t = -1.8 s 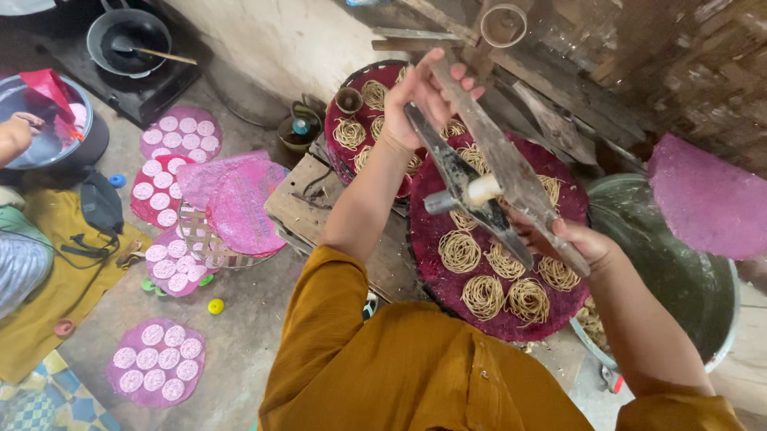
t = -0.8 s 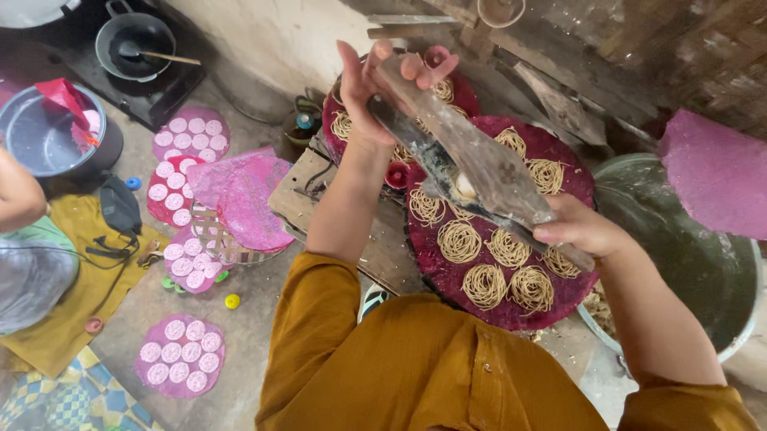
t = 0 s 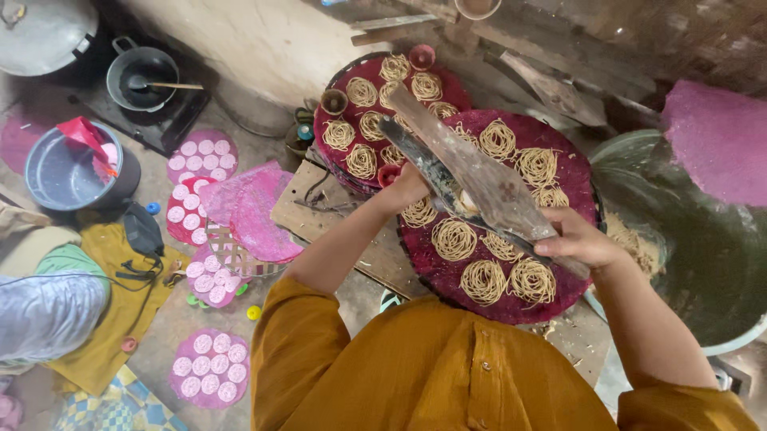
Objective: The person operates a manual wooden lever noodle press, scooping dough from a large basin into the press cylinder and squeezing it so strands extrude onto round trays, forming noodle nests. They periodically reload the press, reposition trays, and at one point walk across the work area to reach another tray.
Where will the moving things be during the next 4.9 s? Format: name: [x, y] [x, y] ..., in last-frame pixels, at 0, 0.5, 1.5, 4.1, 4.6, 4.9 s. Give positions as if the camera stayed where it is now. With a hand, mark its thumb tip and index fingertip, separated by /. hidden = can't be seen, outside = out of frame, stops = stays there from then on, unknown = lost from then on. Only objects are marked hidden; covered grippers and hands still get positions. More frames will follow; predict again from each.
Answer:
wooden press lever with plunger: [489, 186] [494, 177] [685, 424] hidden hidden [534, 422]
dark press lever with metal cylinder: [453, 195] [459, 181] [644, 387] hidden hidden [558, 422]
round pink mesh sheet with printed logo: [266, 215] [266, 215] [266, 215] [255, 206] [192, 112] [320, 93]
left hand: [454, 171]/[455, 160] [433, 173]/[432, 175] [378, 227]/[385, 217] [260, 220]/[260, 213] [202, 151]/[203, 129] [369, 145]/[417, 112]
right hand: [539, 251]/[517, 223] [538, 248]/[519, 220] outside unknown

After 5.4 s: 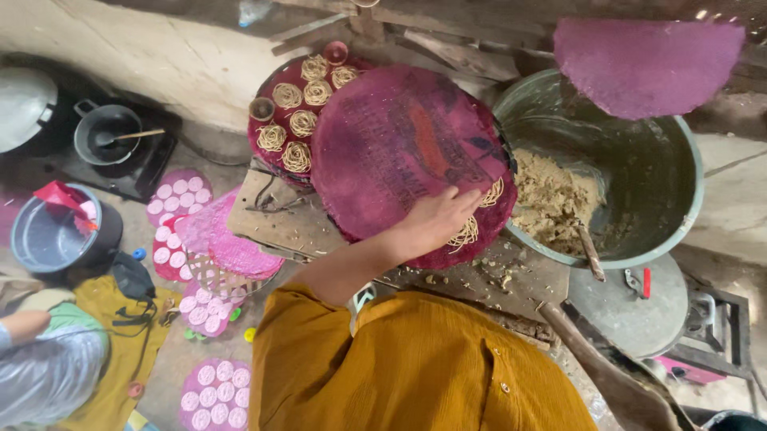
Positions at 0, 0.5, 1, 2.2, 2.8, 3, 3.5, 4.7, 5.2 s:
wooden press lever with plunger: [623, 389] [714, 333] [493, 198] [443, 217] [444, 224] [440, 204] [384, 156] [278, 184] [282, 183]
dark press lever with metal cylinder: [635, 369] [669, 259] [444, 213] [406, 214] [410, 216] [406, 198] [363, 165] [322, 224] [326, 221]
round pink mesh sheet with printed logo: [407, 150] [421, 158] [378, 144] stops
left hand: [449, 217]/[480, 193] [476, 242]/[502, 211] [337, 63]/[431, 36] [300, 84]/[361, 58] [329, 96]/[381, 83] [332, 76]/[386, 59] [391, 177]/[399, 156] [310, 173]/[323, 154] [312, 173]/[324, 155]
right hand: [607, 391]/[611, 364] [651, 352]/[640, 308] [554, 291]/[512, 254] [498, 280]/[497, 277] [491, 287]/[486, 282] [489, 271]/[486, 268] [430, 221]/[422, 212] [428, 232]/[422, 225] [408, 214]/[398, 205]

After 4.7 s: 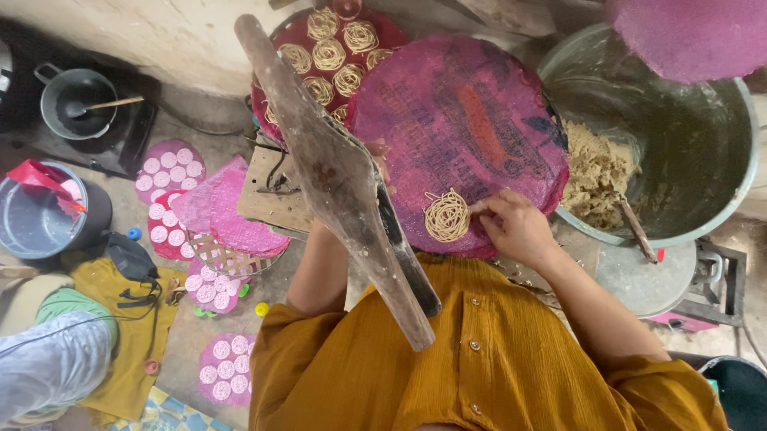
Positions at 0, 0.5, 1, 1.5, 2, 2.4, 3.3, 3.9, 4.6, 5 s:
wooden press lever with plunger: [336, 180] [340, 178] [343, 177] [357, 168] [485, 130] [447, 127] [438, 130] [466, 144] [426, 90] [417, 100]
dark press lever with metal cylinder: [386, 221] [392, 219] [400, 223] [410, 226] [451, 151] [433, 152] [405, 138] [433, 149] [396, 102] [391, 115]
left hand: [373, 167]/[381, 142] [376, 167]/[383, 143] [378, 165]/[384, 143] [386, 172]/[390, 151] [370, 56]/[413, 17] [299, 18]/outside [259, 7]/outside [314, 23]/outside outside outside
right hand: [486, 220]/[478, 211] [467, 202]/[455, 192] [452, 210]/[434, 204] [603, 192]/[612, 176] [545, 185]/[506, 204] [517, 166]/[502, 193] [517, 180]/[517, 183] [531, 184]/[525, 188] [485, 119]/[486, 133] [481, 132]/[488, 128]

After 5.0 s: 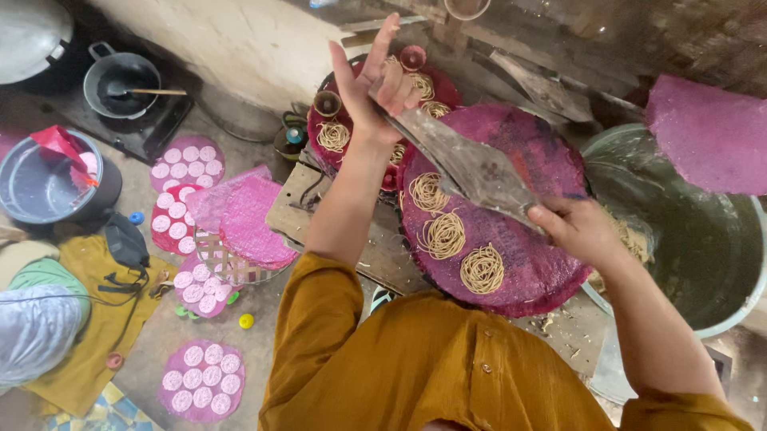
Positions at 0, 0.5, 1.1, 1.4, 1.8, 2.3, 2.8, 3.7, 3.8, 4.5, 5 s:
wooden press lever with plunger: [477, 170] [460, 178] [497, 155] [456, 158] [341, 233] [340, 239] [343, 237] [349, 234] [348, 233] [627, 192] [760, 335]
dark press lever with metal cylinder: [449, 177] [442, 189] [481, 169] [440, 173] [384, 273] [387, 274] [388, 274] [393, 271] [392, 270] [586, 247] [701, 316]
left hand: [325, 44]/[392, 11] [327, 58]/[389, 44] [388, 78]/[446, 71] [461, 194]/[458, 161] [373, 232]/[367, 200] [370, 236]/[364, 205] [371, 231]/[366, 201] [373, 229]/[371, 201] [372, 228]/[370, 200] [568, 241]/[564, 225] [661, 318]/[660, 306]
right hand: [528, 210]/[530, 205] [512, 220]/[508, 219] [542, 214]/[528, 224] [510, 225]/[496, 227] [441, 252]/[432, 240] [440, 254]/[428, 246] [448, 251]/[433, 244] [457, 240]/[443, 231] [468, 233]/[456, 223] [702, 273]/[725, 237] [763, 327]/outside

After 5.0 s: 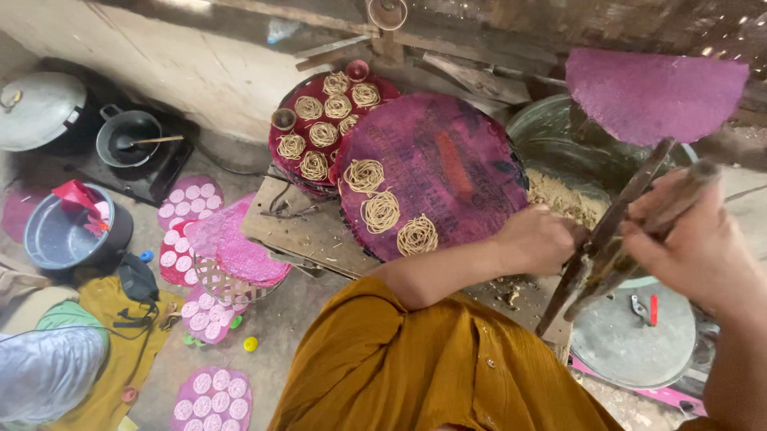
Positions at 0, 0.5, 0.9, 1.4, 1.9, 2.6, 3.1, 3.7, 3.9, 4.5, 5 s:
wooden press lever with plunger: [635, 239] [707, 212] [594, 167] [574, 169] [577, 179] [547, 217] [554, 221] [536, 219] [545, 220] stops
dark press lever with metal cylinder: [599, 239] [532, 204] [509, 162] [492, 159] [494, 175] [487, 186] [566, 214] [548, 195] [562, 201] [555, 196] [529, 167]
wooden dough spatula: [594, 264] [594, 264] [594, 264] [626, 234] [632, 224] [643, 235] [683, 202] outside outside [710, 177] [723, 172]
left hand: [567, 248]/[565, 238] [546, 211]/[552, 175] [554, 188]/[560, 156] [527, 182]/[528, 146] [529, 189]/[532, 156] [521, 207]/[525, 180] [565, 210]/[567, 190] [547, 190]/[538, 180] [553, 195]/[544, 182] [551, 194]/[540, 186] [543, 169]/[546, 158]
right hand: [634, 230]/[660, 203] outside [614, 222]/[622, 209] [637, 238]/[637, 244] [599, 231]/[593, 223] [662, 251]/[657, 236] [714, 214]/[702, 202] [724, 195]/[716, 175] [741, 185]/[751, 164] [644, 195]/[644, 187] [695, 181]/[712, 163]

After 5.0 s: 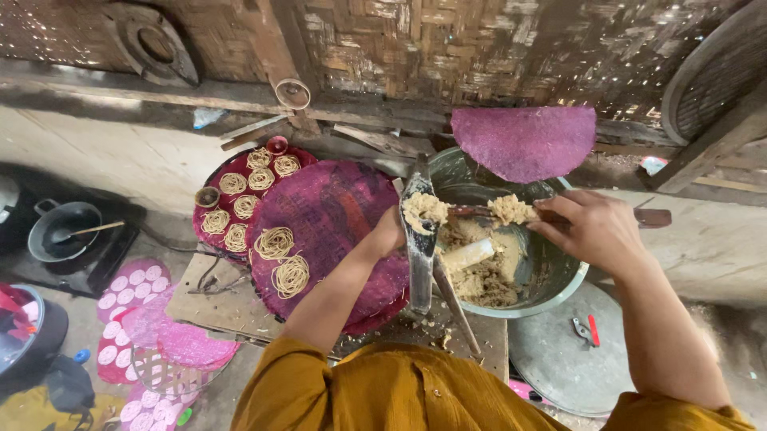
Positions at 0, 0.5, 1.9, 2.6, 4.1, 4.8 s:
wooden press lever with plunger: [441, 269] [444, 274] [459, 274] [433, 289] [452, 188] [392, 189]
dark press lever with metal cylinder: [421, 221] [455, 246] [442, 227] [422, 228] [420, 199] [286, 157]
wooden dough spatula: [545, 214] [496, 222] [521, 243] [515, 246] [462, 256] [468, 288]
left hand: [431, 221]/[434, 211] [449, 246]/[443, 237] [442, 226]/[437, 218] [432, 233]/[435, 223] [401, 163]/[436, 163] [307, 167]/[323, 146]
right hand: [532, 223]/[542, 206] [489, 232]/[502, 221] [515, 247]/[528, 240] [518, 262]/[531, 255] [465, 273]/[473, 276] [505, 260]/[480, 247]

